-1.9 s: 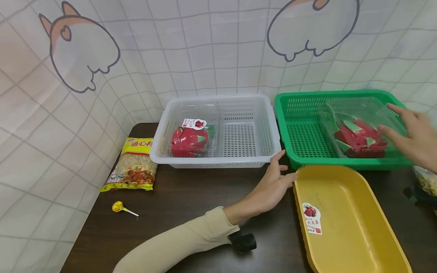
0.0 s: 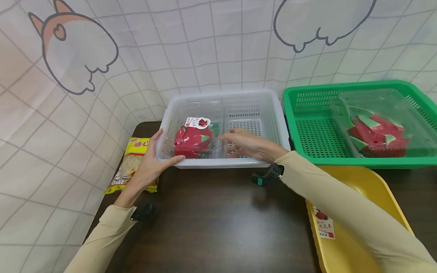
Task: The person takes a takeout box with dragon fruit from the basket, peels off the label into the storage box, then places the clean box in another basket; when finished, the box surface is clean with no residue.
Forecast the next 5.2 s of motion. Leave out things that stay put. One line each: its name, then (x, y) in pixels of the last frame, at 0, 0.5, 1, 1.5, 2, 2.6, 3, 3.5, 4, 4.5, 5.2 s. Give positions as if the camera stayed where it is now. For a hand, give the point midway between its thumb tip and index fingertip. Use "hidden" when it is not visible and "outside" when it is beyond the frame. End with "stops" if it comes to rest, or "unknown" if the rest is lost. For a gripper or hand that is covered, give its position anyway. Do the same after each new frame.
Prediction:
clear plastic box with dragon fruit: (195, 132) (195, 132) (194, 130) (195, 129) (197, 127) (216, 114) (232, 147) (246, 204) (255, 223) (249, 223) (240, 222)
dragon fruit label sticker: (198, 122) (198, 122) (191, 118) (192, 119) (196, 115) (212, 94) (229, 125) (246, 192) (253, 223) (247, 220) (233, 213)
left hand: (172, 142) (172, 142) (172, 142) (172, 142) (171, 143) (171, 143) (171, 143) (168, 142) (178, 151) (206, 175) (200, 176)
right hand: (220, 135) (219, 134) (216, 121) (215, 119) (221, 118) (246, 98) (272, 115) (286, 161) (286, 180) (277, 180) (283, 173)

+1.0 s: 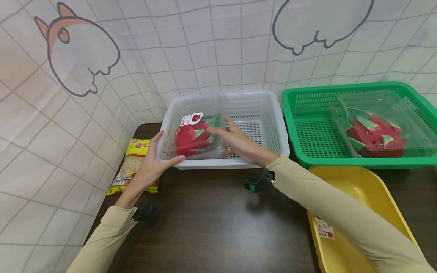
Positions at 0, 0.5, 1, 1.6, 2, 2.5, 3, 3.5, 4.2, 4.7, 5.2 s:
clear plastic box with dragon fruit: (195, 130) (196, 130) (197, 128) (217, 115) (232, 147) (246, 203) (254, 222) (249, 222) (240, 222) (239, 222) (243, 212)
dragon fruit label sticker: (192, 119) (193, 120) (197, 116) (213, 96) (229, 126) (246, 192) (253, 222) (246, 219) (233, 213) (236, 214) (239, 199)
left hand: (173, 142) (172, 143) (172, 144) (172, 144) (172, 143) (169, 143) (179, 151) (206, 175) (200, 176) (198, 183) (202, 179)
right hand: (216, 122) (215, 120) (221, 119) (246, 99) (271, 116) (285, 161) (285, 180) (276, 179) (283, 173) (280, 193) (277, 181)

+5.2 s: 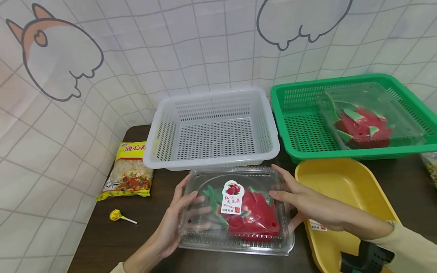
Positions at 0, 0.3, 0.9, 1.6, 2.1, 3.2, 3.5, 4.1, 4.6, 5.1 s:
clear plastic box with dragon fruit: (236, 210) (236, 206) (238, 201) stops
left hand: (194, 179) (195, 179) (197, 178) (197, 178) (197, 180) (217, 192) (221, 194) (221, 193) unknown
right hand: (269, 177) (270, 173) (271, 173) (274, 173) (275, 173) (237, 171) (234, 176) (229, 179) (226, 178) (225, 182)

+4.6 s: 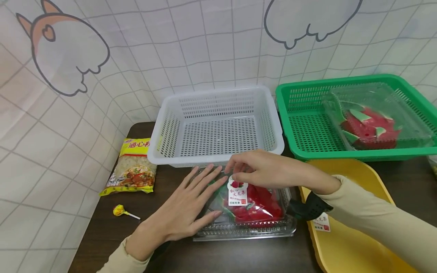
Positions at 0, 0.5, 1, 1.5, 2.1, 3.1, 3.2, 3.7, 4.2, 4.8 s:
dragon fruit label sticker: (238, 191) (237, 192) (236, 199) (239, 204) (312, 184) (347, 206) (346, 206) (347, 207) (347, 208) (348, 210)
right hand: (229, 176) (228, 180) (229, 196) (247, 211) (315, 179) (332, 195) (332, 195) (330, 196) (328, 189) (317, 190)

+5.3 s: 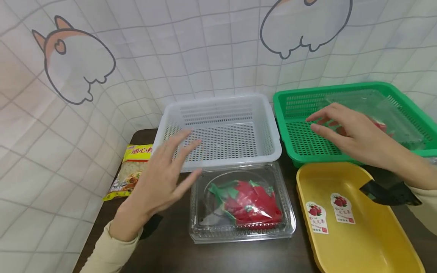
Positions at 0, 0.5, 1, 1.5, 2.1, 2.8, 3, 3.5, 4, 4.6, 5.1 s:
clear plastic box with dragon fruit: (242, 202) (242, 202) (242, 202) (242, 202) (242, 202) (241, 209) (246, 217) (246, 217) (267, 223) (281, 214) (308, 195)
left hand: (202, 154) (192, 120) unknown
right hand: (306, 128) (309, 108) (303, 109) (292, 139) (276, 173) (278, 179) (283, 182) (293, 178) (285, 194) (291, 182) (325, 157)

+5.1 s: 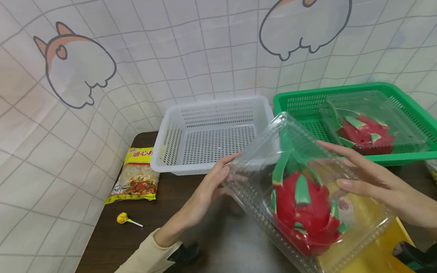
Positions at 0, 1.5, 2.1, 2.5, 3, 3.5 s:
clear plastic box with dragon fruit: (307, 199) (329, 108) (330, 112) (325, 116) (326, 119) (321, 123)
left hand: (236, 161) (295, 142) stops
right hand: (326, 159) (354, 96) (353, 96) (346, 95) (345, 96) (345, 105)

